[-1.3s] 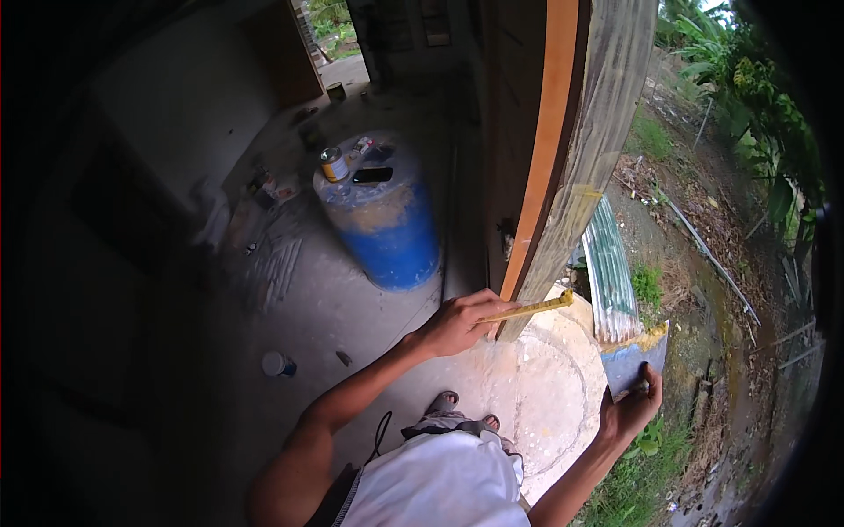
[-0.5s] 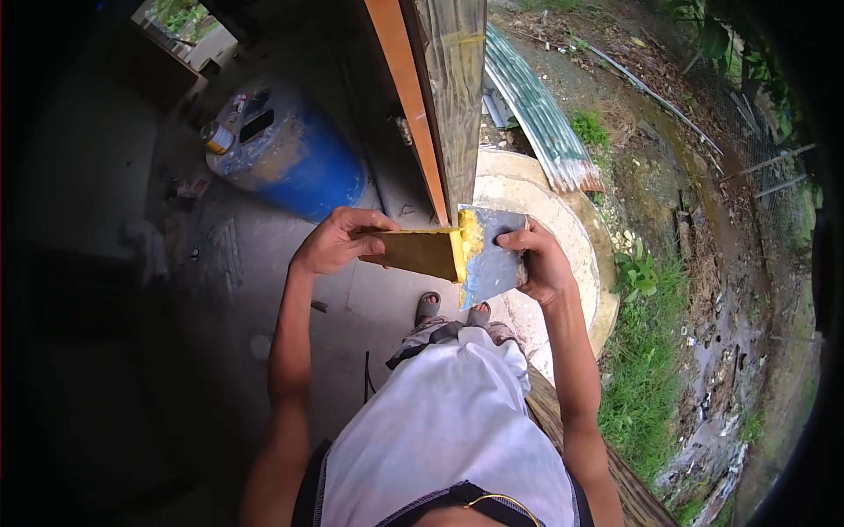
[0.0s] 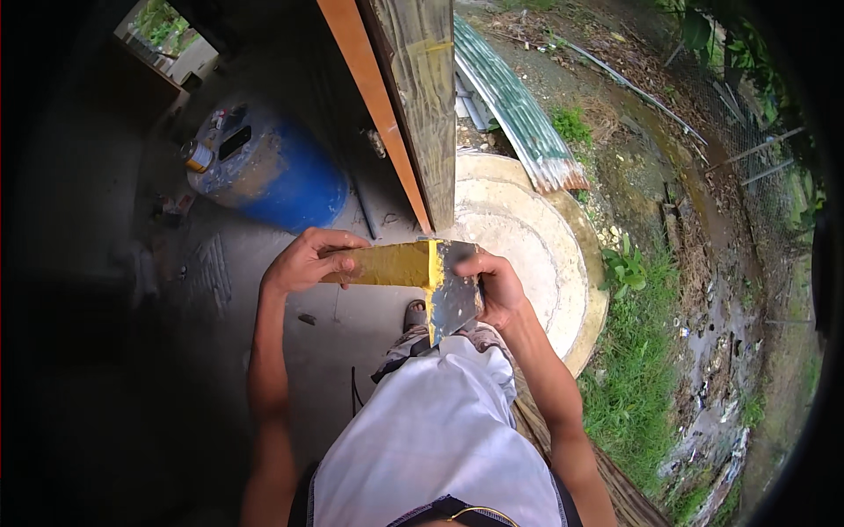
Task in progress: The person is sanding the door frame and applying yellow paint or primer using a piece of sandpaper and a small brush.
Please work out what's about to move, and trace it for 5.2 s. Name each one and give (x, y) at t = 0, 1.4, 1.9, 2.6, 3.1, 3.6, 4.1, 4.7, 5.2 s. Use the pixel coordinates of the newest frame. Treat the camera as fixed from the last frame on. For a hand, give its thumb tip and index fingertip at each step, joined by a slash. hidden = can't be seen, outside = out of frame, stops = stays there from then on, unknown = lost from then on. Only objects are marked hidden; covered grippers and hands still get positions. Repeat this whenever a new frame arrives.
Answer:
flat wooden strip coated in yellow putty: (380, 265) (444, 245) (436, 226) (392, 198) (383, 186) (357, 180) (263, 206) (273, 202) (281, 202)
dark metal putty scraper blade: (454, 289) (474, 238) (487, 232) (480, 232) hidden hidden hidden hidden hidden
left hand: (355, 261)/(367, 249) (434, 245)/(443, 237) (420, 249)/(415, 234) (379, 208)/(382, 196) (371, 201)/(376, 198) (345, 196)/(336, 186) (266, 234)/(268, 230) (277, 228)/(280, 227) (285, 229)/(291, 228)
right hand: (463, 263)/(433, 255) (456, 270)/(447, 246) (502, 256)/(481, 224) (495, 239)/(480, 211) unknown

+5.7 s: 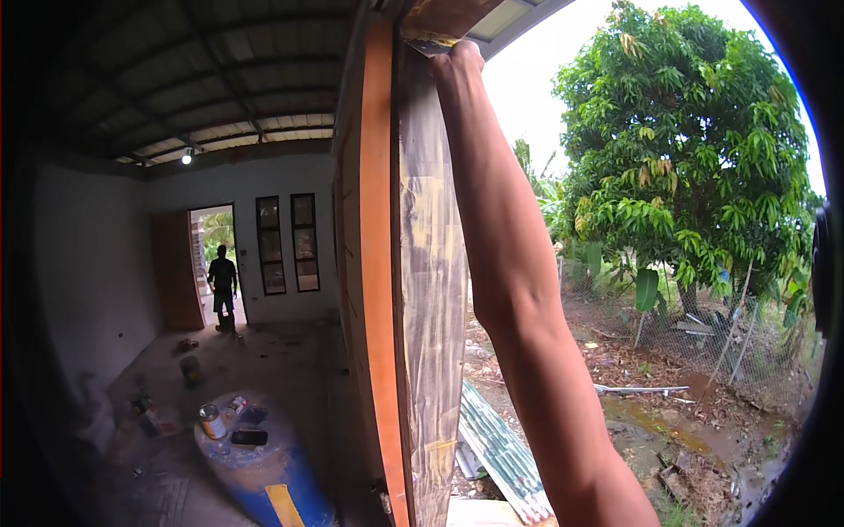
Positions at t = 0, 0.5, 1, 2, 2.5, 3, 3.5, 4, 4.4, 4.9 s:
flat wooden strip coated in yellow putty: (286, 513) outside outside outside (255, 522) (255, 511) hidden hidden hidden hidden
dark metal putty scraper blade: (430, 43) (421, 51) (443, 27) (444, 67) outside outside (499, 4) outside outside outside
left hand: outside outside outside outside outside outside outside (279, 513)/(287, 513) (309, 508)/(305, 501) (301, 516)/(305, 515)
right hand: (462, 36)/(447, 23) (446, 45)/(431, 31) (473, 2)/outside (462, 59)/(452, 46) outside outside outside unknown

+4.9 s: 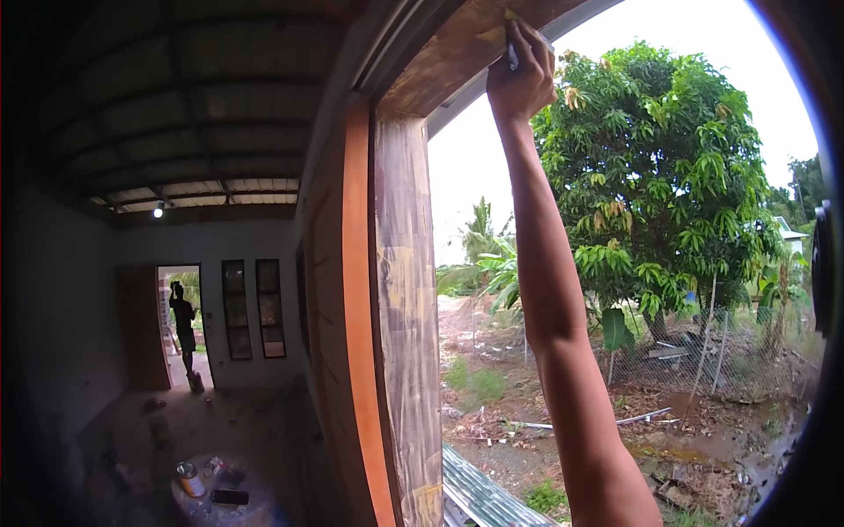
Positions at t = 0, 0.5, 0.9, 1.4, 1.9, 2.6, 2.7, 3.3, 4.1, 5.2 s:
dark metal putty scraper blade: (512, 47) (511, 79) (337, 503) outside (333, 525) (444, 252) (441, 231) (439, 107) (426, 132) (439, 134)
right hand: (517, 40)/(513, 15) (510, 94)/(508, 69) (360, 518)/(342, 508) outside outside/(325, 525) (466, 250)/(457, 249) (464, 219)/(459, 223) (446, 98)/(436, 89) (426, 131)/(417, 117) (442, 121)/(429, 114)

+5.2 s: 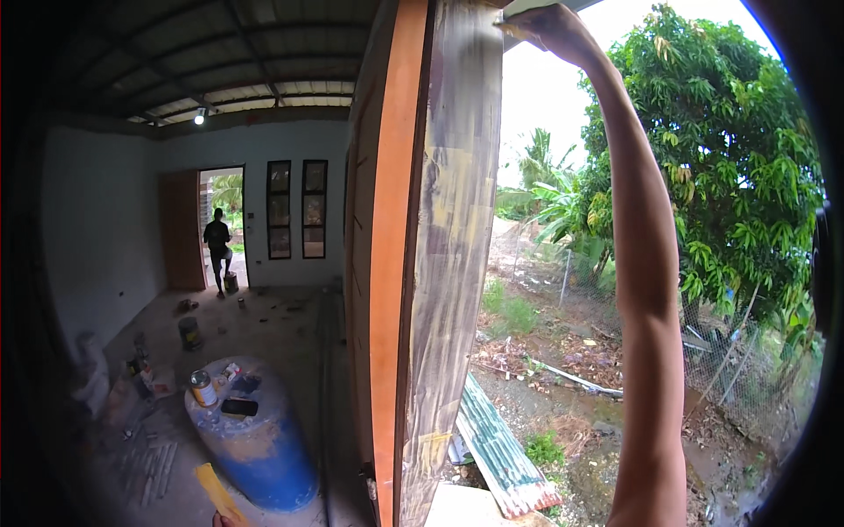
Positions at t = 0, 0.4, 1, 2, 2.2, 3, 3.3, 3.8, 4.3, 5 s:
flat wooden strip coated in yellow putty: (223, 501) (245, 508) (265, 513) (312, 510) (330, 512) (311, 510) (311, 504) (370, 486) (332, 436) (389, 457)
dark metal putty scraper blade: (520, 29) (501, 66) (470, 116) (453, 105) (452, 100) (449, 85) (379, 258) (366, 466) (390, 432) (518, 509)
left hand: (222, 519)/(219, 513) (241, 523)/(241, 516) (259, 522)/(259, 516) (301, 512)/(306, 506) (318, 515)/(324, 508) (300, 516)/(301, 508) (296, 505)/(295, 500) (350, 486)/(354, 476) (317, 446)/(321, 438) (370, 459)/(373, 444)
right hand: (524, 15)/(507, 5) (502, 50)/(480, 41) (458, 123)/(432, 108) (456, 94)/(452, 92) (425, 38)/(425, 43) (442, 87)/(443, 88) (396, 254)/(356, 265) (371, 500)/(341, 483) (419, 454)/(379, 429) (529, 512)/(528, 481)

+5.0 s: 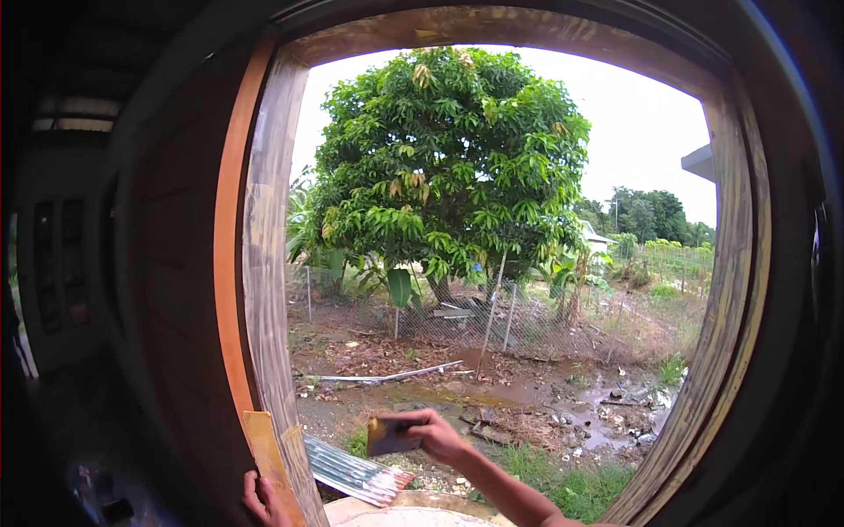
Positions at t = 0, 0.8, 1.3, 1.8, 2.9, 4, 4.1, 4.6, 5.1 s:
flat wooden strip coated in yellow putty: (270, 470) (275, 447) (235, 457) (247, 460) (258, 480) (334, 478) (349, 484) (396, 494) outside
dark metal putty scraper blade: (393, 435) (622, 121) (556, 61) (558, 55) (617, 61) (639, 72) (598, 65) (413, 483) outside
left hand: (259, 480)/(250, 469) (259, 451)/(252, 438) (220, 462)/(211, 451) (242, 469)/(229, 461) (258, 493)/(243, 483) (318, 483)/(314, 476) (332, 487)/(338, 490) (379, 494)/(393, 495) outside
right hand: (402, 433)/(383, 412) (629, 124)/(626, 111) (549, 54)/(548, 51) (558, 56)/(564, 42) (617, 60)/(626, 48) (624, 39)/(608, 25) (607, 57)/(586, 43) (418, 516)/(391, 502) outside

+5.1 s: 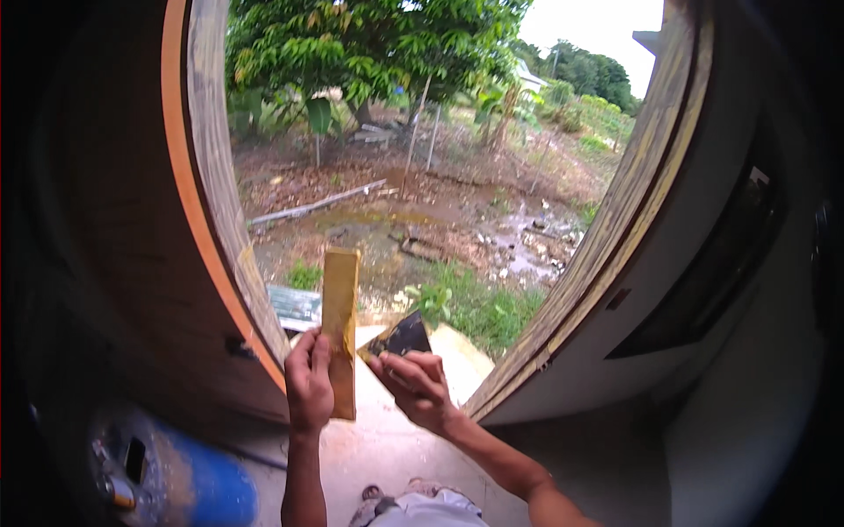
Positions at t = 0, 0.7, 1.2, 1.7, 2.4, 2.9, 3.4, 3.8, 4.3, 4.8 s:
flat wooden strip coated in yellow putty: (340, 335) (371, 334) (335, 293) (352, 268) (357, 265) (367, 270) (359, 278) (364, 284) (372, 290) (355, 295)
dark metal putty scraper blade: (398, 344) (465, 364) (662, 117) (723, 16) hidden hidden hidden (719, 8) hidden hidden
left hand: (323, 334)/(333, 329) (357, 341)/(358, 331) (322, 293)/(330, 291) (339, 267)/(345, 265) (345, 265)/(350, 264) (355, 268)/(360, 270) (346, 277)/(351, 276) (350, 283)/(354, 282) (360, 290)/(365, 290) (342, 298)/(347, 297)
right hand: (385, 374)/(373, 361) (481, 368)/(455, 347) (670, 114)/(668, 106) unknown

